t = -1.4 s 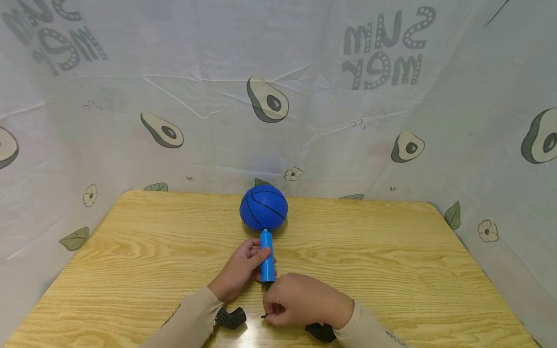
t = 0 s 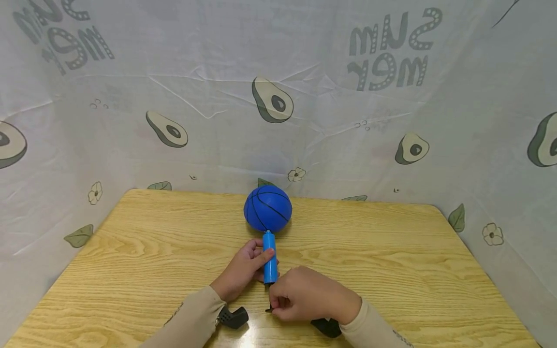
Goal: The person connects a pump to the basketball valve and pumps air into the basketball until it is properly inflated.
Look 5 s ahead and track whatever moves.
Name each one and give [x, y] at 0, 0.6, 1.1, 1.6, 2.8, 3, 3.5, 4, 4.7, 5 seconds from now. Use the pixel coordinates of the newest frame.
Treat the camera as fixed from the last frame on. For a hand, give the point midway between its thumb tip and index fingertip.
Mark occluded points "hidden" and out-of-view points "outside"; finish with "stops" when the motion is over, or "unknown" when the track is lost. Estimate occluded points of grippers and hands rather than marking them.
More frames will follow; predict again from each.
right hand: [281, 312] [280, 336] [283, 300] [279, 313] [279, 296] [279, 305] [281, 338] [282, 300] [280, 325] [279, 336]

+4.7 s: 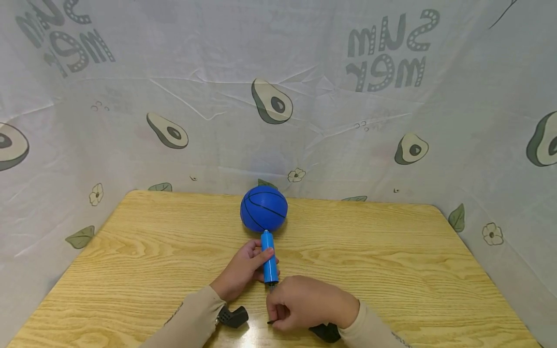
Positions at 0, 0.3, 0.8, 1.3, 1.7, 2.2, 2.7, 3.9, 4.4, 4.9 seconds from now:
right hand: [280, 325] [279, 335] [278, 302] [279, 304] [279, 330] [281, 317] [279, 296] [277, 298] [278, 313] [276, 338]

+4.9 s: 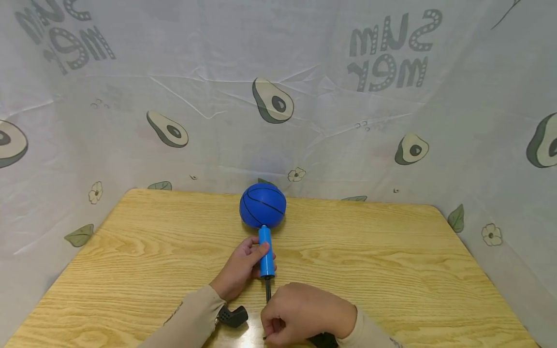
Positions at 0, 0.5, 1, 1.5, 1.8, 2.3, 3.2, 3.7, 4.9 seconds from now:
right hand: [275, 337] [277, 295] [275, 324] [278, 312] [277, 295] [275, 328] [278, 294] [281, 334] [282, 306]

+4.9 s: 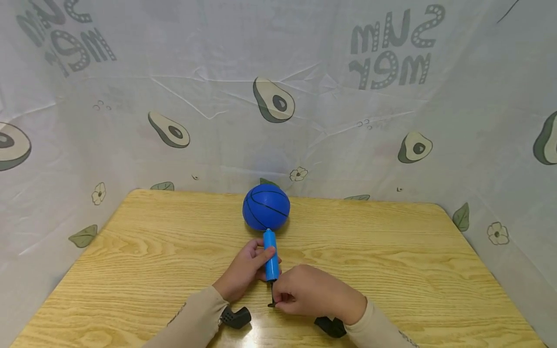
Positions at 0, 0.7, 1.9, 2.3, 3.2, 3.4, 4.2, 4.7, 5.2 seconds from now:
right hand: [284, 306] [283, 327] [281, 336] [282, 325] [281, 299] [281, 313] [284, 300] [283, 298] [284, 331]

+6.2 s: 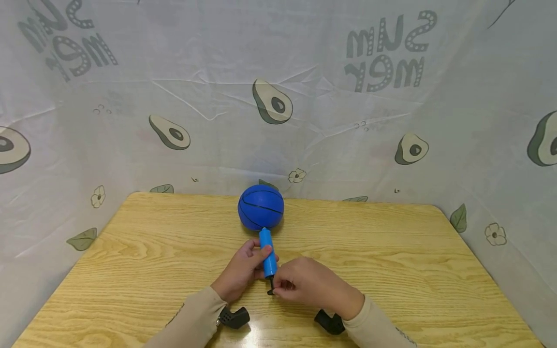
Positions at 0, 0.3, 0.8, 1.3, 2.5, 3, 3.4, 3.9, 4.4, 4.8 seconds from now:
right hand: [283, 292] [281, 305] [281, 320] [283, 294] [283, 303] [280, 308] [278, 334] [283, 298] [281, 323] [281, 328]

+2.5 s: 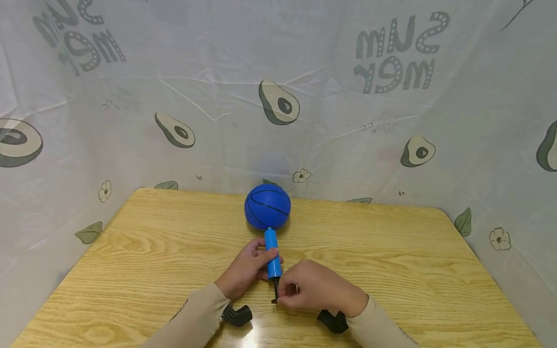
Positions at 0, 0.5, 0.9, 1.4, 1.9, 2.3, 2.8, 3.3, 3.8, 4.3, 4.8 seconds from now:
small blue basketball: [267, 207] [271, 209] [271, 208] [270, 208] [272, 209] [269, 207] [270, 208] [263, 207] [247, 218] [238, 237] [231, 239]
blue hand pump: [273, 255] [275, 259] [273, 256] [275, 257] [274, 258] [273, 255] [276, 256] [281, 249] [286, 245] [287, 251] [283, 246]
left hand: [281, 248] [283, 250] [281, 247] [284, 250] [282, 248] [281, 246] [285, 250] [286, 243] [267, 227] [260, 237] [250, 240]
right hand: [286, 302] [284, 307] [281, 333] [287, 297] [284, 322] [284, 327] [288, 296] [291, 266] [305, 249] [300, 251] [295, 248]

